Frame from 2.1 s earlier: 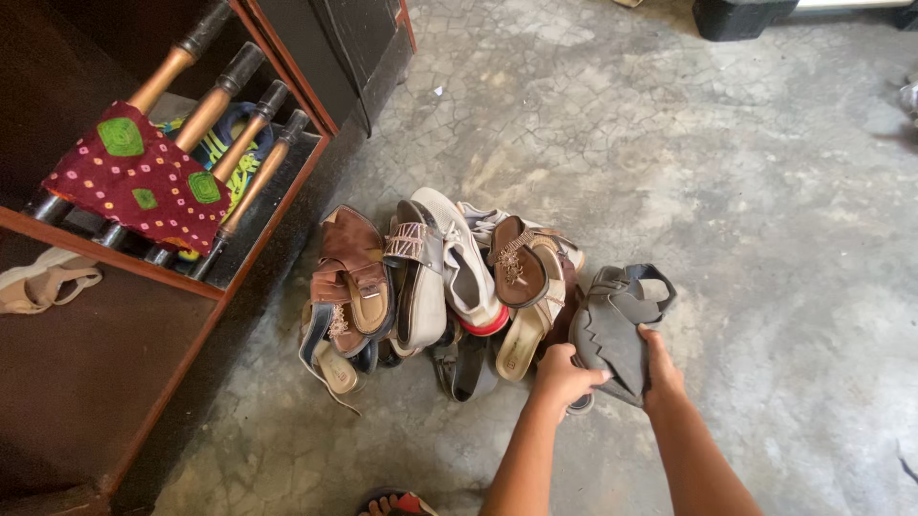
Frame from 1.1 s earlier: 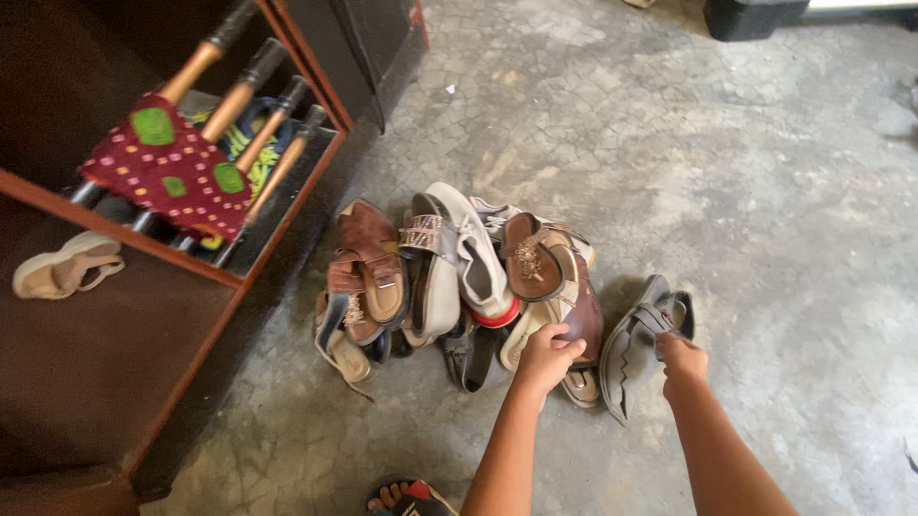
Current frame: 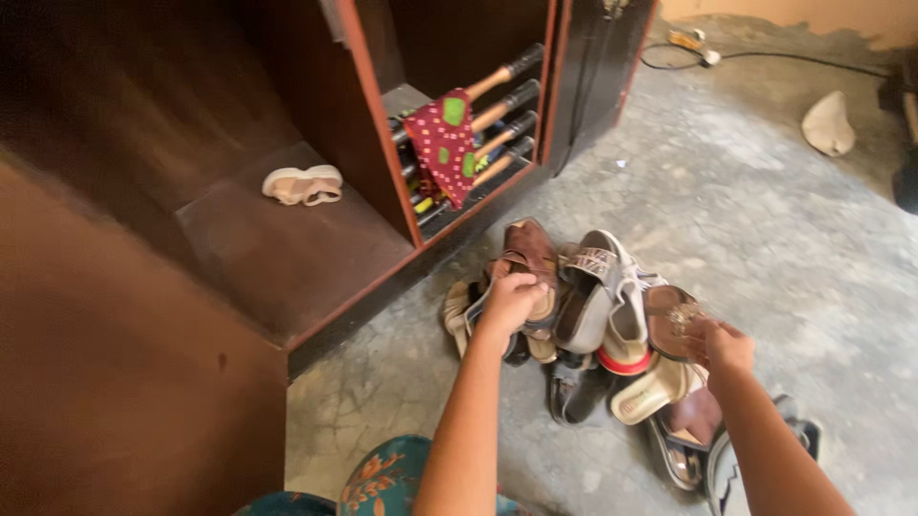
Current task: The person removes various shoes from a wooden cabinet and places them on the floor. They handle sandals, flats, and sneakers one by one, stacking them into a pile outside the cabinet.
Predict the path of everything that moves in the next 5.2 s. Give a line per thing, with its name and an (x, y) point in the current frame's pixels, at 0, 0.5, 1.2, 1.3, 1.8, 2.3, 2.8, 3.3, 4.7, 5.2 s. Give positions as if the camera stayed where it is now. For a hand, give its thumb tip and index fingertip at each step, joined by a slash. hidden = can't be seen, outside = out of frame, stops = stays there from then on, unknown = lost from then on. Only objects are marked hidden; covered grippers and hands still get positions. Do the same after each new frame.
beige strappy sandal with white sole: (303, 185) (303, 185) (303, 185) (303, 185) (303, 185) (303, 185) (303, 185) (281, 179) (332, 245) (403, 258)
left hand: (546, 286)/(539, 281) (428, 262)/(423, 256) (274, 273)/(259, 268) (270, 271)/(256, 267) (273, 250)/(254, 250) (282, 229)/(271, 235) (279, 216)/(276, 218) (277, 216)/(274, 215) (334, 260)/(328, 258) (405, 278)/(399, 272)
right hand: (701, 322)/(695, 322) (576, 239)/(566, 237) (404, 214)/(399, 214) (383, 213)/(379, 214) (310, 213)/(307, 214) (318, 194)/(313, 192) (295, 192)/(302, 156) (292, 204)/(292, 163) (353, 254)/(348, 252) (422, 263)/(434, 271)

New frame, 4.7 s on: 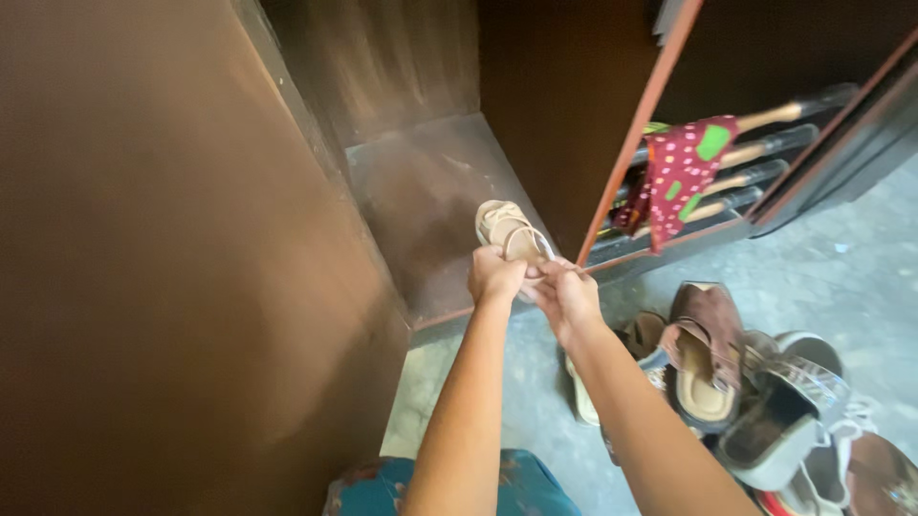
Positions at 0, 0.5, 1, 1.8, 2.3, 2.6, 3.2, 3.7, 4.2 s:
beige strappy sandal with white sole: (515, 244) (589, 282) (664, 329) (693, 506) (667, 508) (663, 493) (676, 514) (668, 496) (668, 496)
left hand: (523, 265)/(515, 259) (604, 318)/(593, 306) (685, 368)/(675, 356) (703, 491)/(685, 474) (664, 498)/(651, 484) (667, 490)/(642, 465) (676, 480)/(644, 449) (682, 439)/(659, 413) (679, 350)/(658, 327)
right hand: (547, 267)/(542, 262) (634, 311)/(637, 322) (716, 359)/(719, 364) (731, 499)/(714, 497) (695, 502)/(682, 504) (682, 483)/(672, 485) (694, 497)/(691, 486) (699, 448)/(686, 452) (754, 358)/(726, 362)

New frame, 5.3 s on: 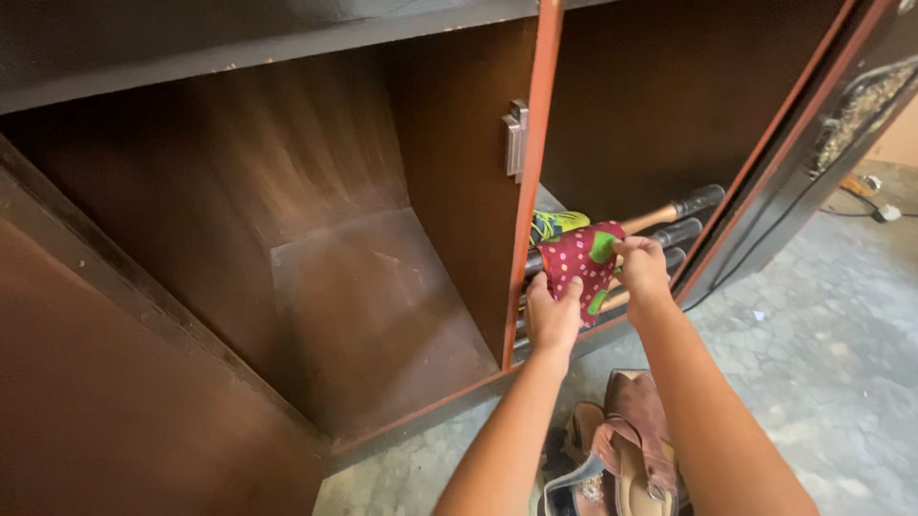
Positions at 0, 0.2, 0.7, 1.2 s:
maroon patterned cloth: (581, 265) (580, 269) (535, 403) (372, 509)
left hand: (579, 279)/(562, 274) (579, 279)/(575, 283) (510, 284)/(488, 279) (391, 379)/(381, 306)
right hand: (618, 244)/(621, 241) (612, 252)/(618, 249) (588, 303)/(563, 264) (455, 383)/(442, 294)

